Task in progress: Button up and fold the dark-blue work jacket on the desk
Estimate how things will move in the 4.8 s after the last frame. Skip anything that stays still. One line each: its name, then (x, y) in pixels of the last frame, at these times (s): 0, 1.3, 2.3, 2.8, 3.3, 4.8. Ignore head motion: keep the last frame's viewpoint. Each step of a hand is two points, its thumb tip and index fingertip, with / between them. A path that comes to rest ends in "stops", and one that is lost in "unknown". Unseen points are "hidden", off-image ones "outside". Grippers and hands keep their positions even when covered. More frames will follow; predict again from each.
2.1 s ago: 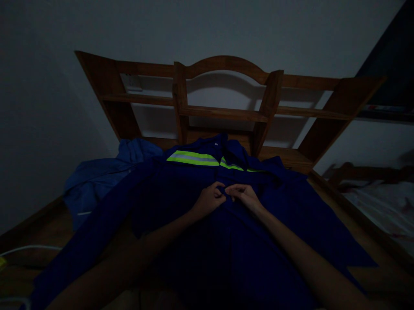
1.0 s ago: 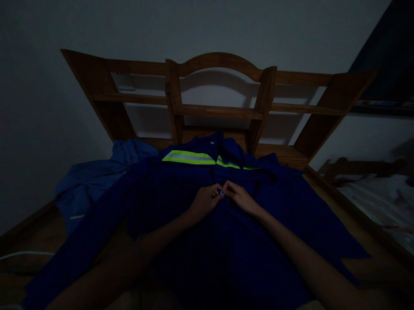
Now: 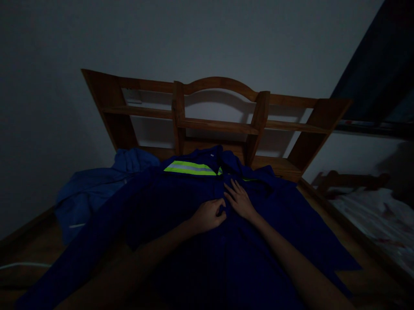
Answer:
left hand: (225, 214)/(226, 208) (226, 216)/(223, 211) (223, 237)/(217, 220) (221, 236)/(219, 232) (222, 242)/(221, 237) (226, 245)/(230, 230)
right hand: (227, 196)/(226, 185) (231, 297)/(230, 259) (255, 305)/(244, 289) (234, 261)/(226, 249) (235, 258)/(228, 242) (228, 245)/(230, 244)

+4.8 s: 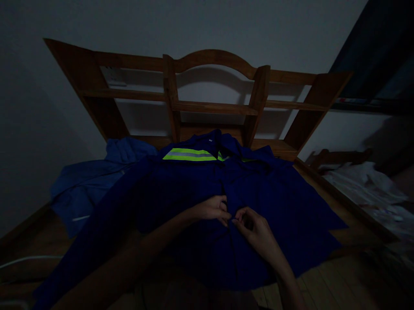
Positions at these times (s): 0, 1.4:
left hand: (234, 220)/(236, 208) (236, 221)/(230, 227)

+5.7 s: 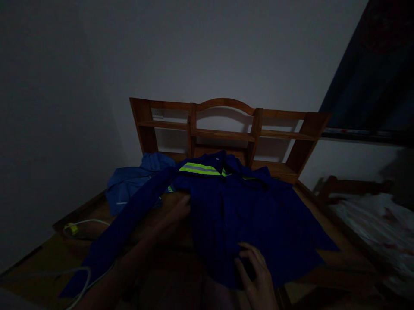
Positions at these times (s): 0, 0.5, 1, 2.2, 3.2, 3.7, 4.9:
dark-blue work jacket with reflective stripe: (228, 211) (218, 217) (220, 213) stops
right hand: (239, 260)/(240, 259) (246, 257)/(247, 255) (250, 257)/(248, 251) (226, 253)/(221, 247) (229, 248)/(231, 245) (227, 247)/(226, 245) (226, 253)/(225, 252)

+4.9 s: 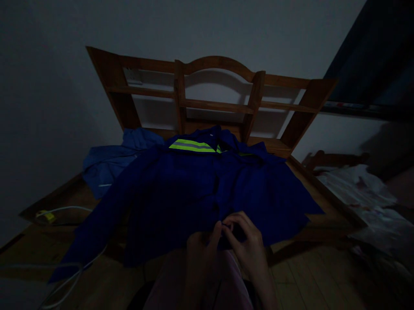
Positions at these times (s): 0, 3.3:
dark-blue work jacket with reflective stripe: (217, 189) (222, 212)
left hand: (220, 227)/(222, 238) (193, 199)/(197, 194)
right hand: (229, 227)/(227, 226) (317, 235)/(313, 225)

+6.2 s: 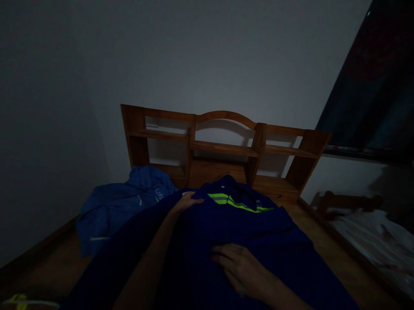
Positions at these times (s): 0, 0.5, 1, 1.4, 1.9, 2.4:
dark-blue work jacket with reflective stripe: (226, 250) (230, 245) (230, 249) (233, 252) (234, 243) (229, 242)
left hand: (205, 200)/(205, 196) (186, 179)/(193, 179) (195, 198)/(195, 194) (194, 196)/(188, 193) (192, 193)/(189, 194) (190, 194)/(183, 200)

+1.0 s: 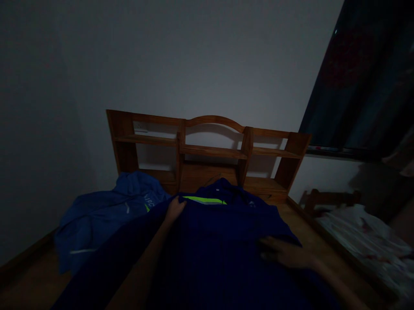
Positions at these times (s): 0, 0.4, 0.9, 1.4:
left hand: (186, 201)/(185, 198) (185, 200)/(178, 197) (183, 197)/(180, 198) (180, 198)/(174, 204)
right hand: (266, 252)/(255, 240) (279, 215)/(277, 207) (278, 183)/(273, 183) (262, 204)/(264, 194)

